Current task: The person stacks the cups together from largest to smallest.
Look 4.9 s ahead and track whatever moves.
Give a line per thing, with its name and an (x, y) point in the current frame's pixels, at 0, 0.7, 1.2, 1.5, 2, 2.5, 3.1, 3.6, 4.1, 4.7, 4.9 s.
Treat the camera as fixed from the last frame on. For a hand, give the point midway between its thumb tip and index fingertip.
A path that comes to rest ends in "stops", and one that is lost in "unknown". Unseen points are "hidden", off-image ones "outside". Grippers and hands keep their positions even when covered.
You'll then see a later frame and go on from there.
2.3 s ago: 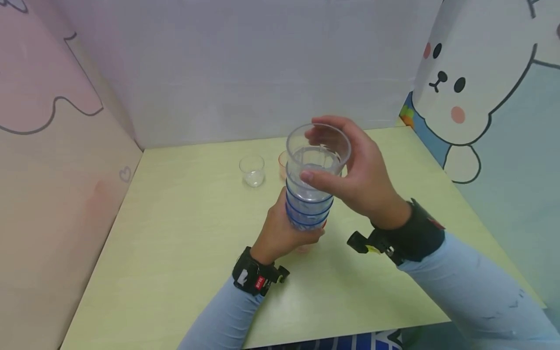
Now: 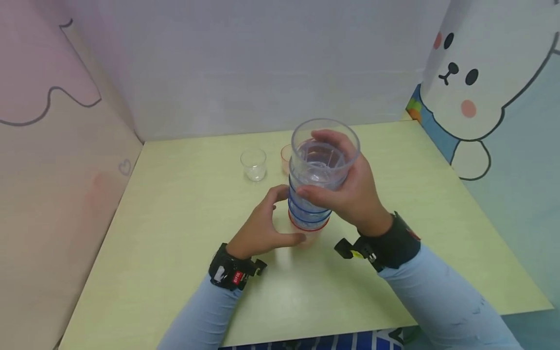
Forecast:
small clear plastic cup: (254, 164) (254, 164) (254, 164) (254, 164) (254, 164) (256, 161) (257, 160) (254, 155) (251, 146) (255, 129) (257, 123)
left hand: (297, 211) (251, 181) (248, 172) (247, 167) (250, 160) (254, 158) (256, 158) (254, 154) (254, 143) (257, 125) (260, 120)
right hand: (305, 163) (314, 172) (336, 184) (343, 194) (350, 200) (353, 205) (352, 209) (351, 209) (358, 209) stops

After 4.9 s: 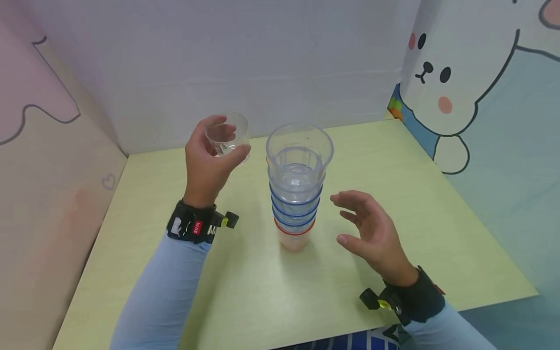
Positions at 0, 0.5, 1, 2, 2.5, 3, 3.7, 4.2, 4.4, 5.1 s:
small clear plastic cup: (227, 136) (224, 120) (226, 102) (293, 106) (298, 124) (296, 138) (300, 141) (301, 141) (299, 139) (300, 144)
left hand: (237, 131) (236, 114) (240, 99) (303, 103) (308, 119) (305, 134) (310, 140) (310, 142) (304, 141) (275, 134)
right hand: (338, 215) (335, 221) (333, 223) (331, 226) (328, 225) (327, 229) (326, 228) (326, 224) (329, 223) (326, 212)

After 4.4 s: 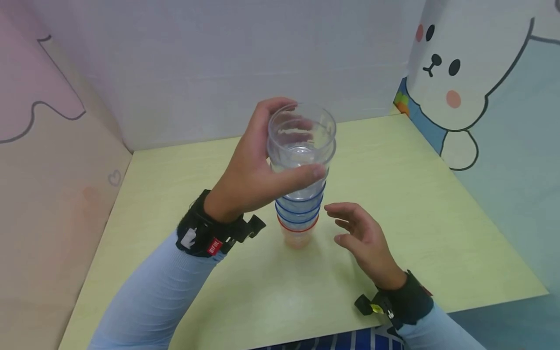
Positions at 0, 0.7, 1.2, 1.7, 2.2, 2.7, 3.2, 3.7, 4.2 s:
left hand: (307, 138) (278, 131) (269, 148) (256, 161) (247, 163) (249, 160) (243, 161) (244, 161) (248, 166)
right hand: (333, 220) (330, 209) (323, 194) (312, 181) (303, 179) (306, 176) (304, 183) (307, 179) (308, 167)

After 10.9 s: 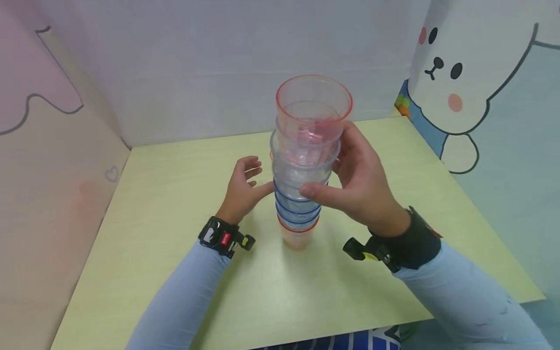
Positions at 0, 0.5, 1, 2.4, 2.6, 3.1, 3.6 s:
small pink translucent plastic cup: hidden hidden hidden hidden hidden (262, 150) (246, 132)
left hand: (267, 169) (273, 161) (271, 157) (277, 146) (270, 148) (263, 142) (250, 123)
right hand: (306, 149) (297, 161) (293, 169) (294, 173) (292, 177) stops

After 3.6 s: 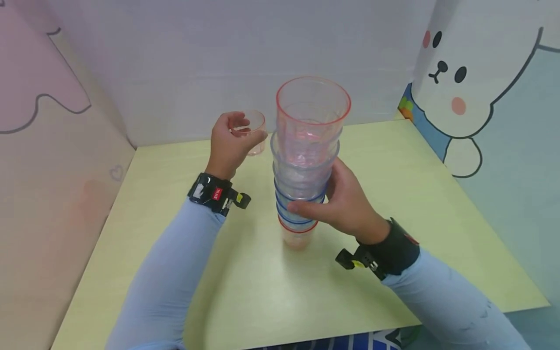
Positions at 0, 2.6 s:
small pink translucent plastic cup: (250, 132) (311, 85)
left hand: (254, 123) (324, 81)

